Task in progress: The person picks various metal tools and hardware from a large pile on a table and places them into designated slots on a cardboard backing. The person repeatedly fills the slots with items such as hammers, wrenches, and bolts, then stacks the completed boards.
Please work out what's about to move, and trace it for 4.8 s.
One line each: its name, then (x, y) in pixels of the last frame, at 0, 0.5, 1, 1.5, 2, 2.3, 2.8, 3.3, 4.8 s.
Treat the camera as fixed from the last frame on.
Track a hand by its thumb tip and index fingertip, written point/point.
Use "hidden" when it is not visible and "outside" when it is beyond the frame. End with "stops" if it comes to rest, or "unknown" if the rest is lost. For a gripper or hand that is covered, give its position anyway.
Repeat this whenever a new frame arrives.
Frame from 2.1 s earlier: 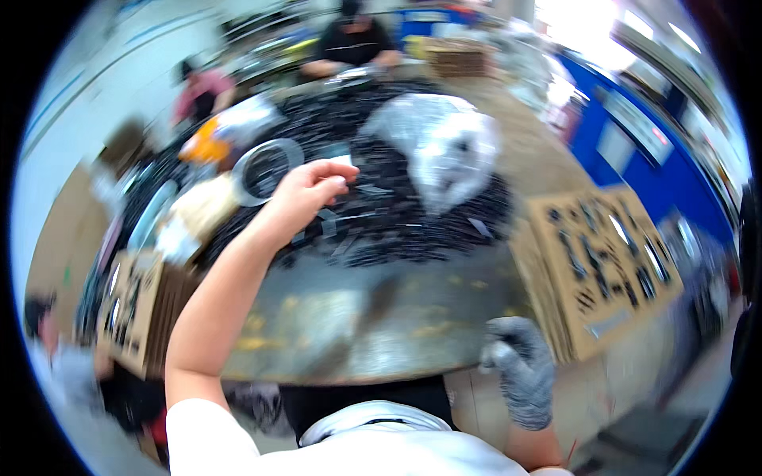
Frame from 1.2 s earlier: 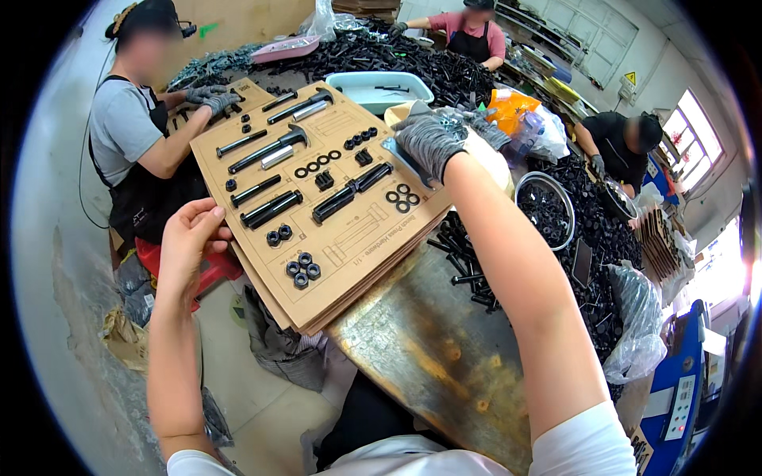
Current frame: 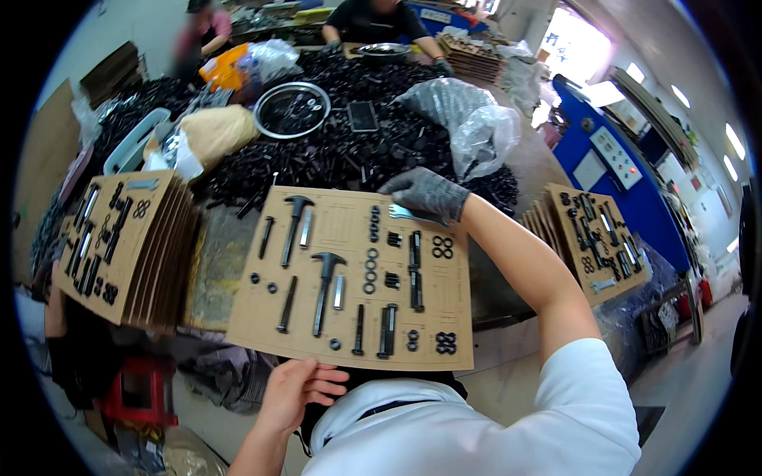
cardboard hardware board: (355, 276) (364, 295) stops
pair of black bolts: hidden hidden hidden (266, 203) (255, 211) (343, 235) stops
pair of black bolts: hidden hidden hidden hidden (276, 199) (343, 195) (360, 230) (353, 239) (355, 239)
left hand: (310, 357)/(332, 368) (346, 372)/(364, 382) (268, 206)/(263, 189) (257, 206)/(256, 194) (256, 211)/(251, 211) (331, 246)/(330, 241) (343, 258)/(343, 244) (349, 251)/(349, 204) (339, 187)/(338, 178)
right hand: (394, 201)/(380, 195) (389, 222)/(383, 218) (275, 189)/(276, 183) (276, 177)/(276, 176) (291, 197)/(294, 193) (354, 188)/(348, 178) (370, 222)/(365, 213) (371, 220)/(362, 217) (396, 177)/(390, 170)

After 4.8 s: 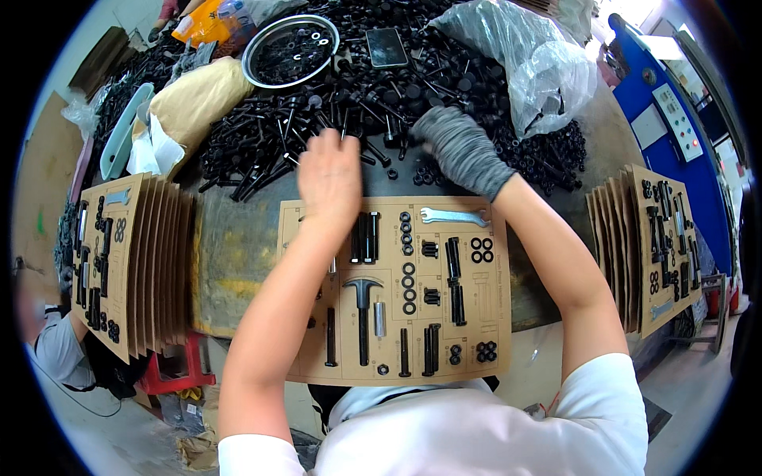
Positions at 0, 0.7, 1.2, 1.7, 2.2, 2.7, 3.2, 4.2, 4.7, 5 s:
cardboard hardware board: (394, 289) (394, 289) (394, 289) (394, 289) (394, 289) (394, 289) (395, 273) (652, 229) (673, 231) (668, 235)
black knob pin: hidden (473, 281) (472, 282) (477, 281) (722, 238) stops
black knob pin: hidden (496, 276) (480, 299) (484, 298) (723, 248) stops
left hand: (349, 160)/(346, 149) (491, 274)/(490, 262) (491, 274)/(490, 268) (496, 268)/(494, 264) (444, 219)/(444, 201) (444, 215)/(443, 203) (326, 191)/(326, 189) (655, 120)/(641, 119) (654, 137)/(644, 134) (658, 152)/(647, 145)
right hand: (430, 141)/(421, 130) (508, 299)/(520, 291) (504, 328)/(504, 316) (502, 324)/(504, 308) (535, 322)/(535, 309) (540, 323)/(539, 312) (461, 391)/(458, 372) (711, 307)/(704, 291) (701, 302)/(708, 287) (701, 295)/(700, 286)

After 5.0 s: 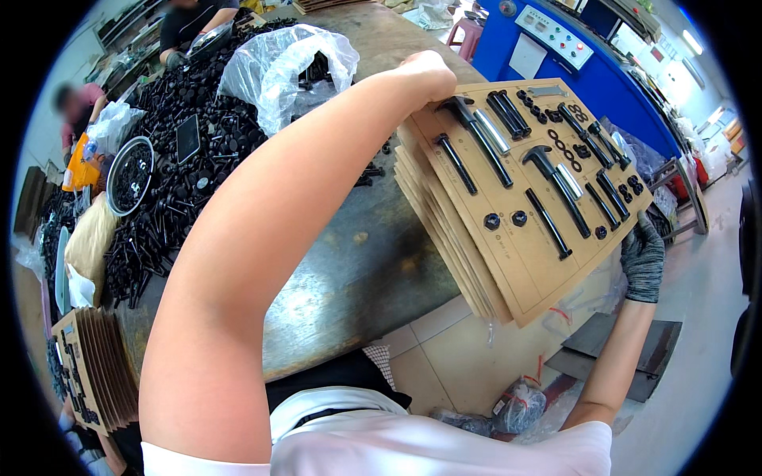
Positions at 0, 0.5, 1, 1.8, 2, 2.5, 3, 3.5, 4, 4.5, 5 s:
cardboard hardware board: (536, 176) (528, 182) (514, 195) stops
cardboard hardware board: (74, 371) (74, 371) (74, 371) (99, 386) (97, 388) (84, 388) (156, 366) (251, 343) stops
pair of black bolts: hidden hidden hidden hidden hidden hidden hidden hidden hidden (149, 287) (151, 304)
left hand: (450, 87)/(432, 89) (441, 89)/(436, 91) (199, 195)/(207, 166) (91, 438)/(91, 432) (88, 439)/(88, 434) unknown
right hand: (638, 220)/(634, 209) (630, 218)/(627, 213) (693, 257)/(683, 247) (71, 328)/(73, 329) (68, 332)/(70, 333) (53, 338)/(52, 334) (119, 303)/(113, 299) (220, 282)/(211, 277) (148, 294)/(154, 284) (143, 282)/(142, 278) (137, 296)/(137, 290)

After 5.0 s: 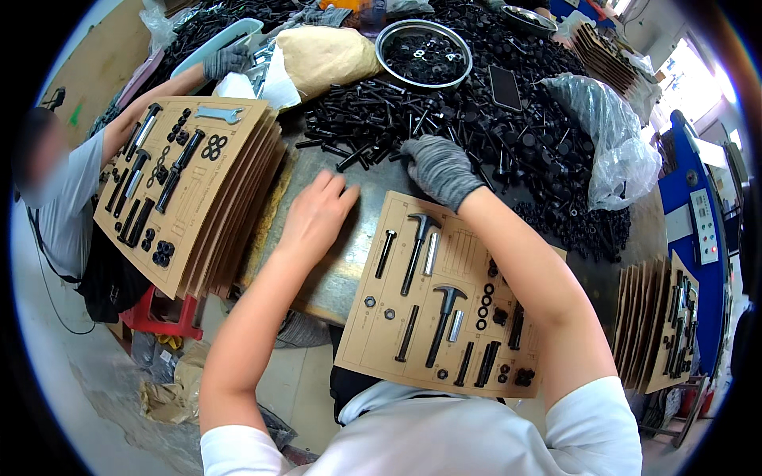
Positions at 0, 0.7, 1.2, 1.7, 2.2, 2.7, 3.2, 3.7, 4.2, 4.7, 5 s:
cardboard hardware board: (450, 297) (450, 297) (450, 297) (450, 297) (450, 297) (450, 297) (450, 297) (450, 297) (450, 297) (456, 285) (456, 280)
pair of black bolts: (416, 181) (429, 224) (473, 246) (470, 245) (481, 243) stops
pair of black bolts: (405, 155) (507, 216) (480, 245) (477, 246) (489, 245) stops
black knob pin: hidden hidden hidden hidden hidden (465, 113) (521, 312) stops
black knob pin: hidden hidden hidden hidden hidden (490, 176) (527, 327) stops
left hand: (338, 206)/(354, 188) (426, 249)/(434, 241) (468, 274)/(494, 221) (467, 271)/(494, 201) (490, 151)/(491, 137) (499, 116)/(489, 105) (552, 305)/(558, 296) (553, 287)/(559, 265) (505, 212)/(500, 205) (438, 398)/(444, 395) (452, 399)/(456, 378)
right hand: (413, 159)/(411, 152) (516, 193)/(513, 188) (488, 225)/(486, 213) (487, 233)/(488, 210) (529, 171)/(524, 167) (529, 182)/(534, 170) (558, 347)/(564, 335) (566, 357)/(571, 339) (536, 388)/(537, 370) (541, 247)/(536, 230) (520, 230)/(510, 219)

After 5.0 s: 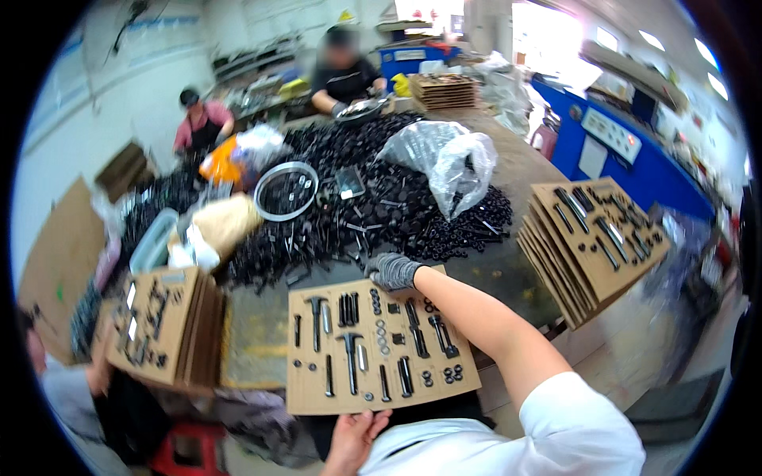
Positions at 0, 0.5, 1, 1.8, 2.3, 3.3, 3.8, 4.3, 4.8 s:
cardboard hardware board: (375, 340) (371, 330) (399, 274) (527, 197) (589, 211) (591, 227) (593, 223) stops
left hand: (369, 411)/(368, 397) (340, 392)/(344, 381) (330, 296)/(337, 288) (475, 131)/(481, 134) (576, 147)/(582, 151) (583, 161)/(587, 167) (550, 136)/(553, 130) (378, 280)/(378, 271) (363, 296)/(365, 288)
right hand: (373, 278)/(366, 275) (399, 264)/(388, 261) (452, 217)/(446, 214) (602, 177)/(600, 170) (652, 221)/(647, 221) (644, 242)/(639, 242) (645, 250)/(641, 249) (561, 261)/(559, 252) (365, 246)/(376, 235)

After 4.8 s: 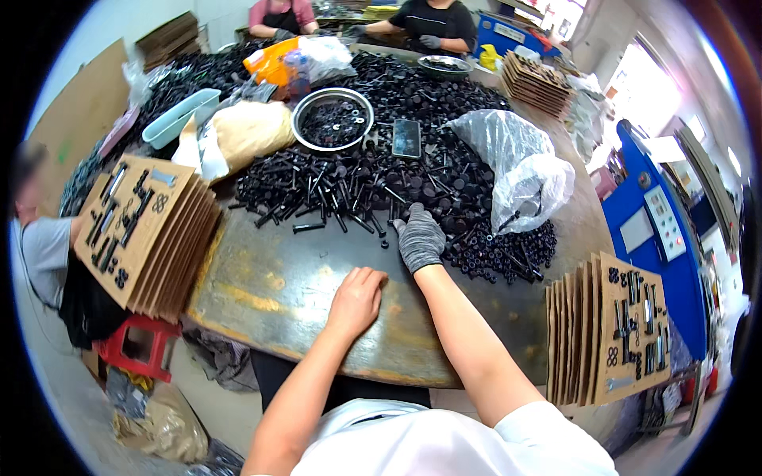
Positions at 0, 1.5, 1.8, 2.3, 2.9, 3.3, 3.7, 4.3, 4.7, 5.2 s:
cardboard hardware board: (129, 224) (129, 224) (129, 224) (129, 224) (129, 224) (121, 234) (128, 227) (145, 208) (261, 290) (344, 334)
black knob pin: (402, 214) (617, 298) (617, 299) (617, 301) hidden hidden hidden hidden hidden hidden
left hand: (377, 285)/(383, 278) (392, 271)/(397, 268) (392, 270)/(397, 267) (392, 273)/(397, 269) (115, 302)/(105, 287) (80, 280)/(85, 276) (85, 262)/(91, 258) (74, 271)/(81, 260) (164, 356)/(186, 359) (295, 398)/(311, 410)
right hand: (399, 222)/(416, 214) (616, 277)/(621, 271) (615, 279)/(621, 269) (619, 282)/(626, 271) (334, 238)/(339, 225) (148, 166)/(153, 163) (177, 173)/(171, 164) (209, 118)/(209, 114) (335, 197)/(320, 186) (398, 269)/(387, 261)

